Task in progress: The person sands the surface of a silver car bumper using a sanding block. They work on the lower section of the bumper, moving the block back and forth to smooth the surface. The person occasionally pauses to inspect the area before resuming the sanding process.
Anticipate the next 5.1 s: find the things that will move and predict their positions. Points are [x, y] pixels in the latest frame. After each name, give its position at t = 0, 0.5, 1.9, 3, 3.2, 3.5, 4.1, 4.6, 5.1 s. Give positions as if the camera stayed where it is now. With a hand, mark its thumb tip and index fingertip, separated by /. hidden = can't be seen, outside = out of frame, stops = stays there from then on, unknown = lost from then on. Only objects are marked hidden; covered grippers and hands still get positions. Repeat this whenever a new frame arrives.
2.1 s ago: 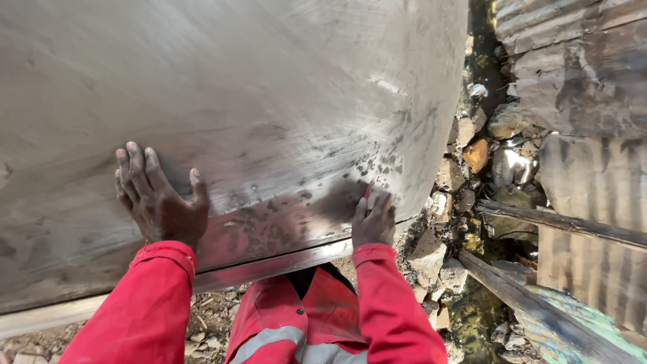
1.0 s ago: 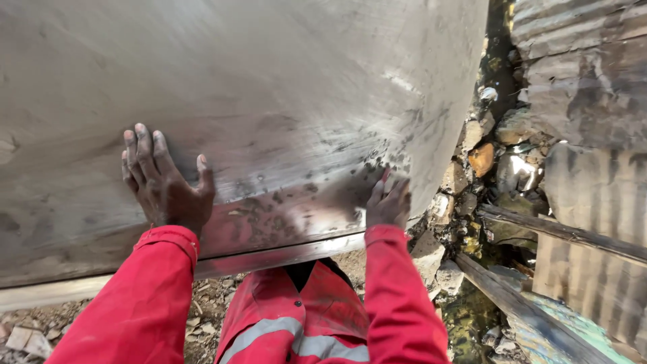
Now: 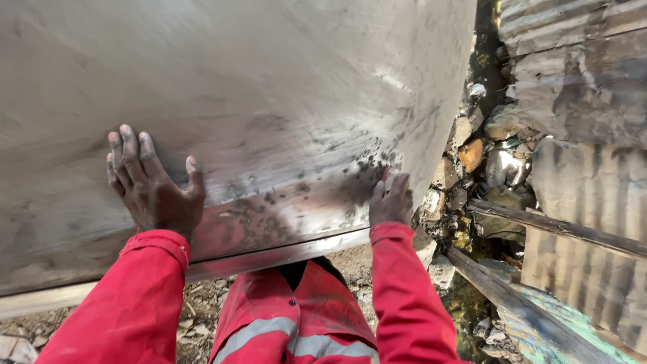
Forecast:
sanding block with red sandpaper: [387, 177] [389, 171] [379, 174] [386, 169] [385, 172] [385, 165] [387, 168] [385, 176] [397, 153]
right hand: [383, 184]/[396, 177] [384, 177]/[410, 167] [372, 180]/[395, 171] [379, 176]/[401, 168] [379, 180]/[393, 171] [380, 172]/[393, 163] [383, 177]/[396, 166] [381, 185]/[394, 174] [391, 157]/[414, 146]

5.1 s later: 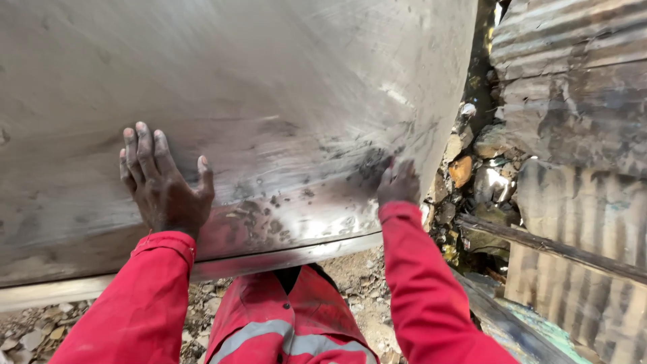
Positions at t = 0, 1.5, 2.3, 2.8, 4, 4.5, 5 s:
sanding block with red sandpaper: [393, 166] [395, 173] [397, 174] [396, 172] [398, 172] [384, 192] [379, 228]
right hand: [387, 170]/[410, 160] [389, 179]/[411, 167] [395, 184]/[406, 168] [395, 183]/[405, 167] [395, 180]/[416, 165] [380, 200]/[395, 191] [391, 218]/[397, 217]

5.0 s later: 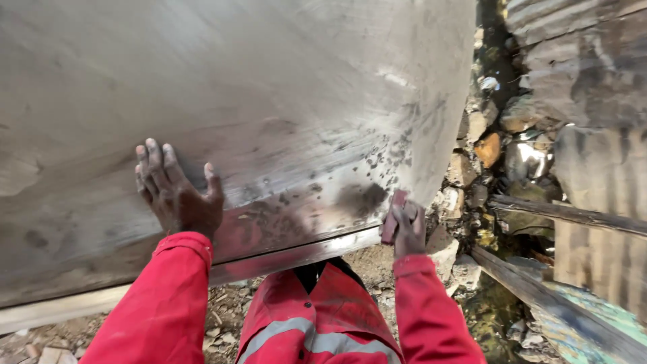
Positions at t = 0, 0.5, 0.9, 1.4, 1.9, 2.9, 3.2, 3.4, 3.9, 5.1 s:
sanding block with red sandpaper: [395, 215] [382, 239] [380, 233] [382, 228] [405, 208] [406, 204] [406, 204] [407, 202] [407, 203] [395, 194]
right hand: [406, 204]/[413, 203] [395, 234]/[383, 227] [375, 228]/[393, 227] [374, 229]/[395, 222] [400, 210]/[416, 206] [405, 209]/[418, 202] [403, 208]/[418, 202] [404, 205]/[422, 197] [404, 205]/[423, 197] [390, 199]/[418, 188]

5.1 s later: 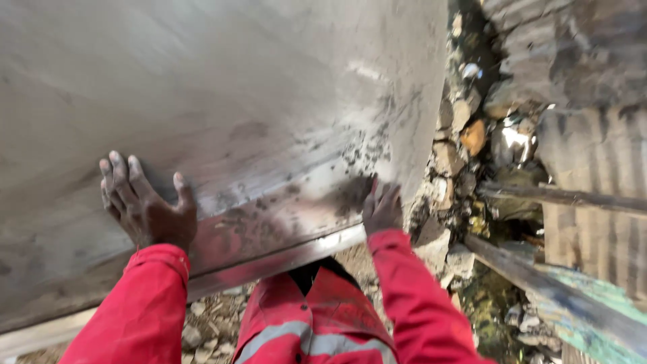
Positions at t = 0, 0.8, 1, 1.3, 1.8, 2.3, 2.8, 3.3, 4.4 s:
sanding block with red sandpaper: [376, 189] [376, 186] [375, 185] [385, 171] [390, 205] [383, 197] [383, 176] [377, 188] [380, 173]
right hand: [371, 195]/[399, 181] [374, 192]/[394, 180] [370, 193]/[393, 181] [384, 176]/[397, 165] [407, 196]/[383, 194] [377, 187]/[394, 181] [380, 178]/[403, 167] [375, 192]/[392, 182] [377, 177]/[399, 165]

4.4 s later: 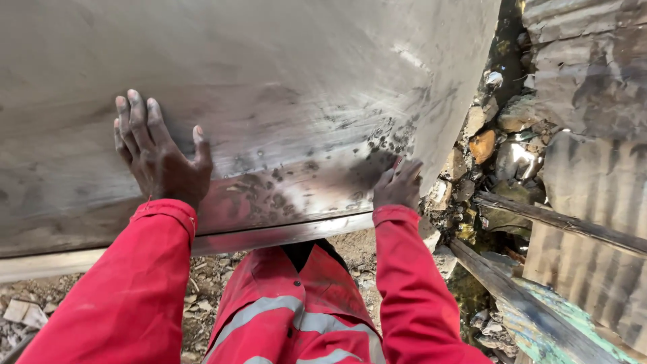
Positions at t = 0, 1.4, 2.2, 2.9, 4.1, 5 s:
sanding block with red sandpaper: [399, 166] [384, 179] [385, 185] [370, 242] [336, 331] [337, 329]
left hand: [195, 128]/[151, 100] [195, 130]/[150, 101] [199, 131]/[152, 102] [198, 128]/[153, 100] [329, 320]/[328, 338] [328, 324]/[335, 305]
right hand: [395, 170]/[420, 162] [377, 187]/[397, 178] [375, 194]/[398, 185] [362, 241]/[384, 230] [345, 316]/[342, 304] [332, 321]/[336, 300]

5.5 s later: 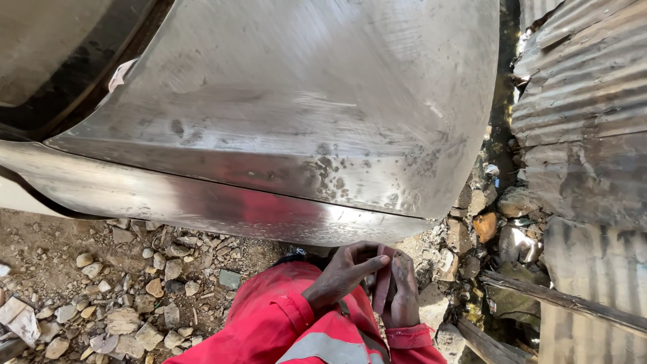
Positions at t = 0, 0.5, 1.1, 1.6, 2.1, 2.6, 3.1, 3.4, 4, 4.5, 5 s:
sanding block with red sandpaper: [385, 278] [420, 322] [422, 325] [405, 329] [404, 324] [394, 326] [400, 328] [399, 327] [384, 303] [360, 206] [348, 192]
left hand: [388, 258]/[393, 252] [330, 212]/[338, 209] [266, 195]/[275, 197] [378, 270]/[356, 284] [395, 296]/[392, 309] [390, 298]/[392, 301] [394, 299]/[392, 306] [390, 295]/[387, 305] [370, 276]/[371, 281] [248, 117]/[231, 99] [242, 113]/[224, 96]
right hand: [396, 264]/[411, 260] [412, 310]/[416, 296] [418, 314]/[420, 304] [406, 311]/[410, 306] [403, 312]/[406, 299] [392, 313]/[397, 294] [398, 313]/[403, 301] [400, 308]/[399, 298] [379, 288]/[378, 277] [354, 202]/[363, 202] [341, 189]/[353, 184]

